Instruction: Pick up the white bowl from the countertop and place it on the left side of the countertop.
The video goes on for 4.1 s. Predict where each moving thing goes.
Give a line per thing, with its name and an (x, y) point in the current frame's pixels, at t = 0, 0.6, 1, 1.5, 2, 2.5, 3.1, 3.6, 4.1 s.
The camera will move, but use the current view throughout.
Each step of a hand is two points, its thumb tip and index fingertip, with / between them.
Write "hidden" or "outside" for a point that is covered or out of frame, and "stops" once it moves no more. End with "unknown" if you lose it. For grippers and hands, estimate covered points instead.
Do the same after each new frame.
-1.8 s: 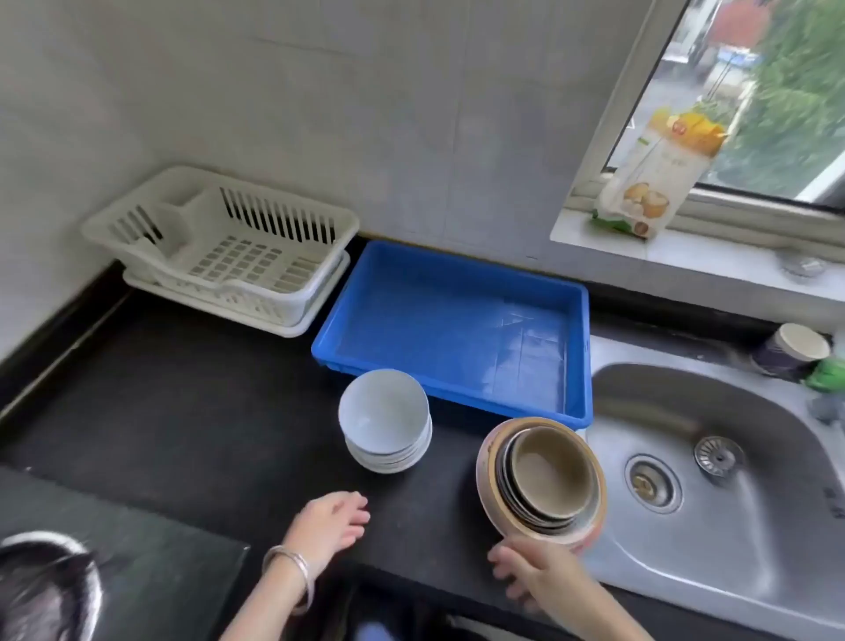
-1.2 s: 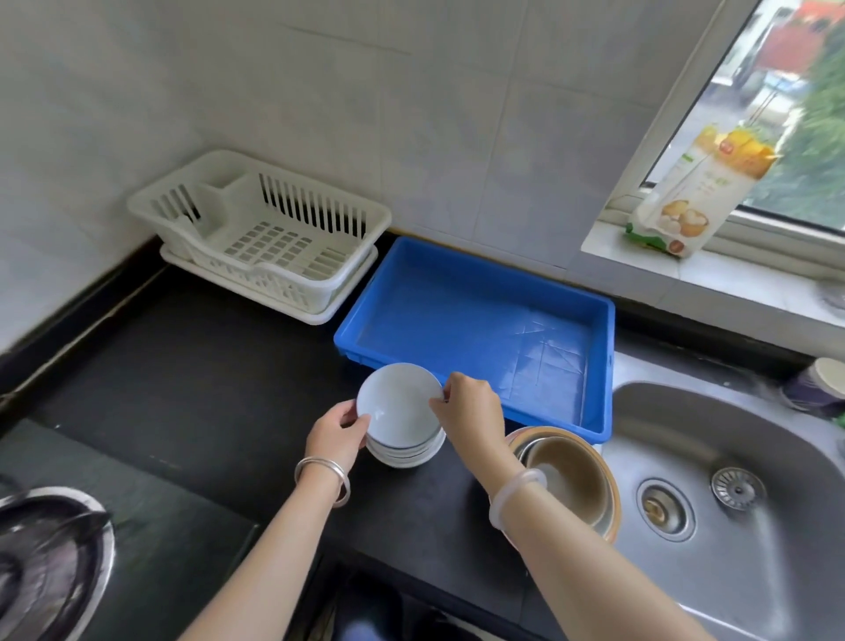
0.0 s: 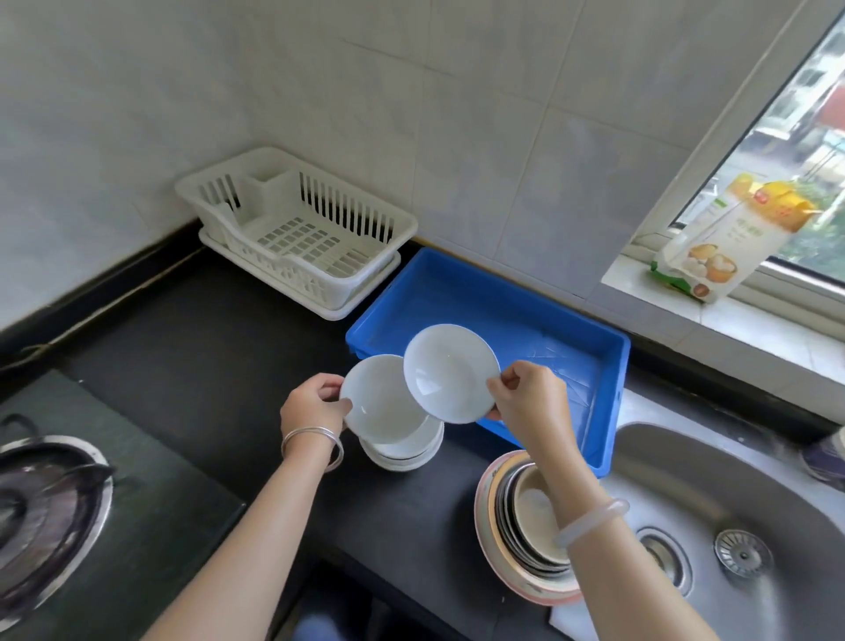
white bowl: (452, 373) (293, 319) (227, 303) (218, 295) (212, 294) (182, 273) (171, 265) stops
white bowl: (380, 398) (211, 358) (152, 337) (146, 330) (139, 326) (118, 307) (112, 303) stops
left hand: (346, 402)/(349, 382) (177, 382)/(167, 366) (129, 360)/(112, 351) (125, 354)/(106, 346) (130, 344)/(118, 346) (111, 325)/(100, 327) (105, 320)/(95, 324) (161, 331)/(163, 333) (347, 397)/(349, 385)
right hand: (501, 381)/(494, 393) (337, 317)/(335, 325) (265, 303)/(258, 304) (249, 296)/(246, 300) (238, 298)/(248, 292) (208, 276)/(213, 273) (197, 268)/(205, 267) (236, 268)/(231, 273) (412, 387)/(414, 377)

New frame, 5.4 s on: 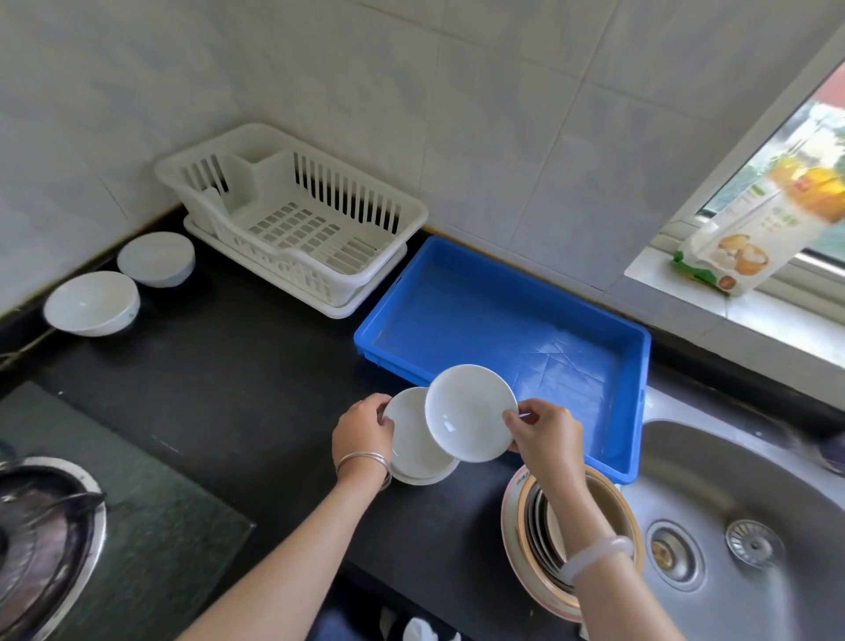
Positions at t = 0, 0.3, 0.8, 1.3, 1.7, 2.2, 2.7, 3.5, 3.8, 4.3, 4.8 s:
white bowl: (470, 412) (470, 392) (343, 335) (245, 305) (235, 305) (235, 305) (215, 289) (206, 287) stops
white bowl: (413, 434) (399, 405) (247, 362) (158, 342) (154, 344) (153, 342) (154, 340) (147, 338) stops
white bowl: hidden (427, 453) (427, 453) (427, 453) (427, 453) (427, 453) (427, 453) (427, 453) (427, 453) (421, 437) (435, 428)
left hand: (382, 415)/(392, 399) (364, 399)/(369, 384) (202, 382)/(199, 362) (127, 367)/(118, 356) (127, 368)/(114, 357) (134, 367)/(125, 365) (139, 365)/(128, 361) (212, 382)/(206, 375) (329, 408)/(330, 392) (386, 445)/(381, 418) (385, 446)/(382, 421)
right hand: (510, 409)/(508, 415) (510, 392)/(505, 396) (372, 327)/(365, 330) (272, 303)/(266, 302) (261, 304)/(258, 301) (257, 306)/(265, 299) (240, 295)/(251, 286) (294, 295)/(290, 299) (416, 372)/(414, 369) (455, 433)/(459, 427) (480, 419)/(476, 427)

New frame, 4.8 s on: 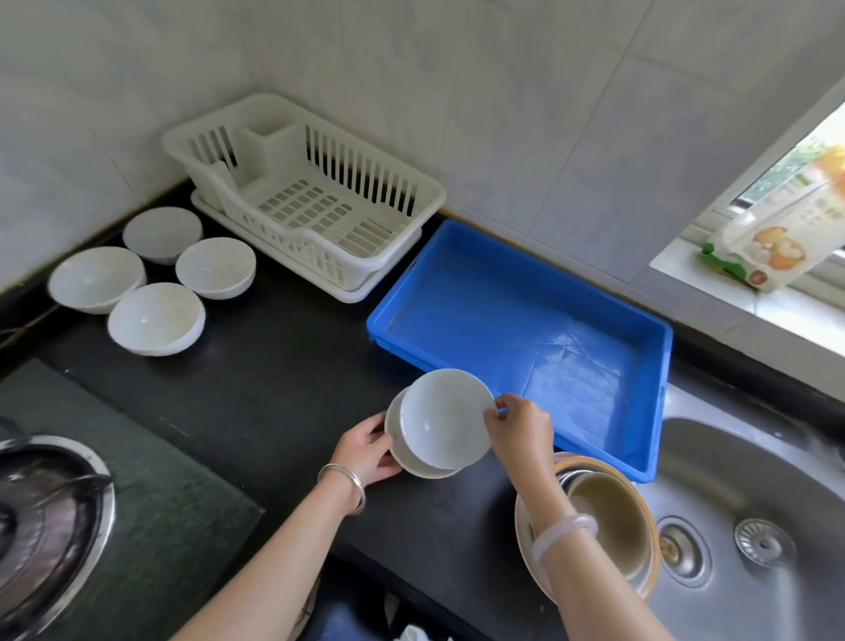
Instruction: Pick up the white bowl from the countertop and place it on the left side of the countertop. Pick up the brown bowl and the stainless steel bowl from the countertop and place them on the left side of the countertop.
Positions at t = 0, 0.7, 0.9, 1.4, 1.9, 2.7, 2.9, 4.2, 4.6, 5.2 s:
white bowl: (448, 419) (343, 336) (314, 318) (300, 318) (290, 307) (277, 300) stops
larger white bowl: (415, 441) (257, 384) (229, 381) (223, 371) (223, 364) (216, 361) stops
brown bowl: (613, 523) hidden hidden hidden hidden hidden hidden (618, 528) (661, 533) (691, 521)
brown bowl: hidden hidden hidden hidden hidden hidden hidden hidden (590, 531) (599, 496)
left hand: (398, 437)/(394, 411) (220, 409)/(207, 391) (194, 410)/(182, 394) (192, 404)/(180, 389) (197, 393)/(178, 385) (229, 410)/(222, 404) (306, 411)/(306, 400) (575, 499)/(566, 472) (581, 501)/(577, 486) (573, 465)/(569, 473)
right hand: (496, 412)/(491, 420) (375, 337)/(373, 335) (343, 323)/(340, 319) (326, 324)/(326, 320) (317, 311)/(319, 308) (319, 308)/(321, 309) (371, 319)/(363, 322) (661, 533)/(674, 544) (699, 556)/(713, 563) (720, 544)/(723, 533)

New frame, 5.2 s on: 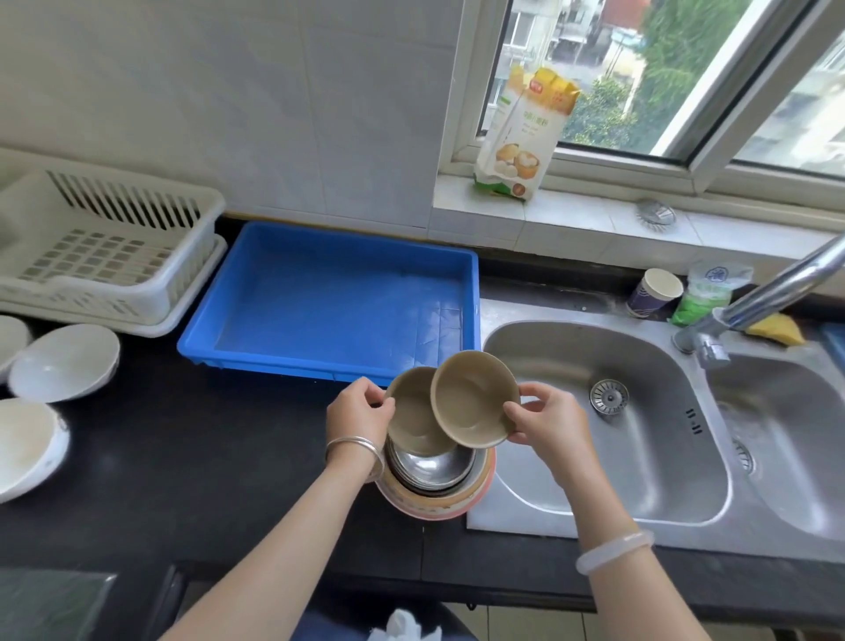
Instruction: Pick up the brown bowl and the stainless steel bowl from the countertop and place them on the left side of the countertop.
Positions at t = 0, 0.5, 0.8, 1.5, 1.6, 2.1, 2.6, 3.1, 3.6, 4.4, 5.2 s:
brown bowl: (474, 398) (339, 367) (217, 374) (137, 391) stops
brown bowl: (416, 412) (269, 407) (159, 454) (103, 479) (105, 480) (109, 479) (90, 479) stops
stainless steel bowl: (433, 463) (433, 463) (433, 463) (433, 463) (433, 463) (433, 463) (433, 463) (433, 463) (429, 440) (467, 417) (486, 407)
left hand: (386, 396)/(384, 404) (227, 421)/(221, 427) (113, 484)/(104, 485) (53, 518)/(42, 510) (52, 518)/(41, 510) (48, 508)/(41, 504) (69, 486)/(72, 470) (355, 426)/(356, 414) (390, 434)/(388, 416) (390, 433)/(387, 411) (384, 412)/(382, 423)
right hand: (508, 406)/(503, 396) (380, 365)/(374, 358) (263, 366)/(254, 361) (188, 382)/(177, 377) (186, 382)/(175, 379) (177, 381)/(190, 375) (245, 360)/(240, 367) (462, 414)/(462, 415) (472, 425)/(476, 429) (507, 425)/(509, 428) (525, 417)/(526, 418)

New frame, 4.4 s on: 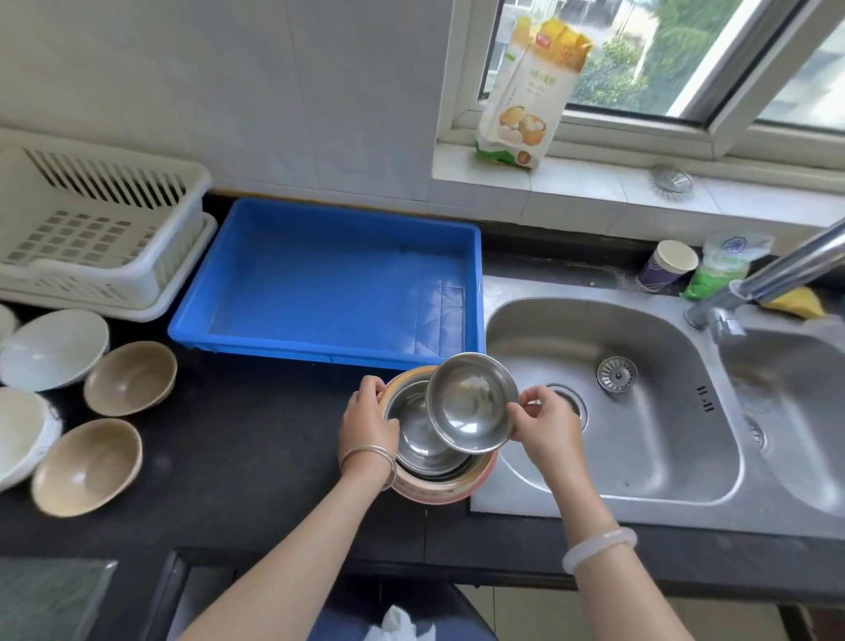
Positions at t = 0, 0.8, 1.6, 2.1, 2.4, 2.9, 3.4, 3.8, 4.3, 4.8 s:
stainless steel bowl: (471, 402) (490, 391) (457, 378) (295, 385) (228, 394) (215, 393) stops
stainless steel bowl: (424, 430) (423, 421) (384, 401) (226, 462) (183, 487) stops
left hand: (391, 417)/(388, 395) (385, 396)/(383, 407) (338, 384)/(343, 395) (170, 482)/(172, 487) (130, 513)/(132, 520) (130, 515)/(129, 518) (129, 512)/(134, 508) (111, 517)/(121, 506) (337, 415)/(334, 404) (391, 419)/(389, 412)
right hand: (513, 408)/(516, 411) (532, 400)/(533, 402) (502, 379)/(495, 372) (349, 379)/(340, 375) (282, 388)/(272, 384) (260, 387)/(261, 379) (256, 384)/(260, 379) (263, 382)/(265, 379) (461, 413)/(480, 391) (480, 430)/(487, 416)

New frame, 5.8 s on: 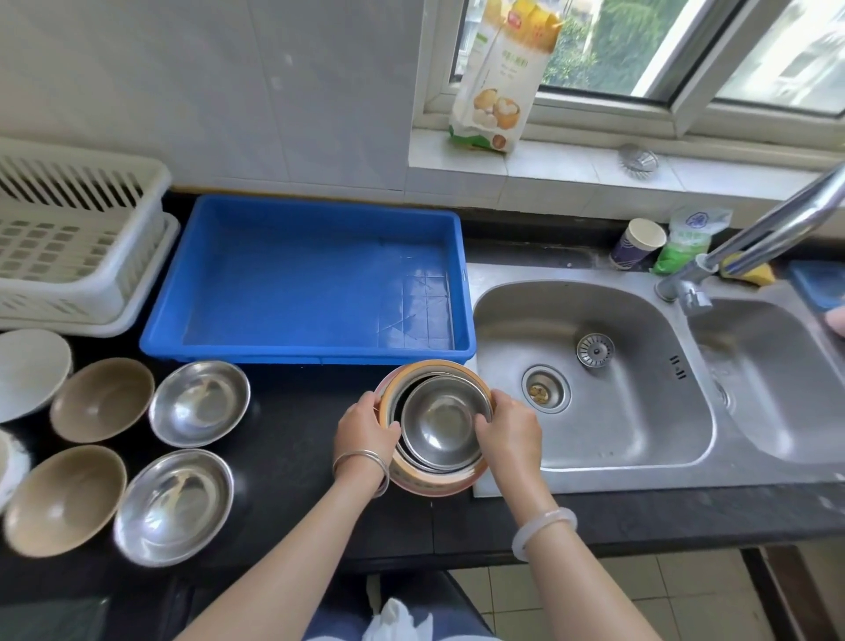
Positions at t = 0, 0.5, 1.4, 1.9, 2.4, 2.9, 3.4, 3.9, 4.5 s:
stainless steel bowl: (445, 422) (463, 406) (490, 386) (395, 353) (295, 398) (298, 405) (294, 401) (287, 408) (288, 408)
larger stainless steel bowl: hidden (422, 440) (428, 415) (350, 426) (305, 499) (301, 500) (292, 499) (287, 502) (275, 510)
left hand: (395, 419)/(389, 411) (406, 421)/(387, 400) (392, 384)/(392, 385) (293, 420)/(294, 419) (251, 518)/(250, 515) (251, 528)/(247, 523) (250, 529)/(249, 532) (232, 532)/(235, 528) (361, 428)/(350, 413)
right hand: (486, 413)/(488, 409) (503, 401)/(496, 418) (522, 391)/(516, 397) (429, 341)/(426, 349) (339, 376)/(341, 381) (341, 385)/(341, 387) (331, 391)/(334, 388) (329, 380)/(338, 385) (467, 381)/(468, 369)

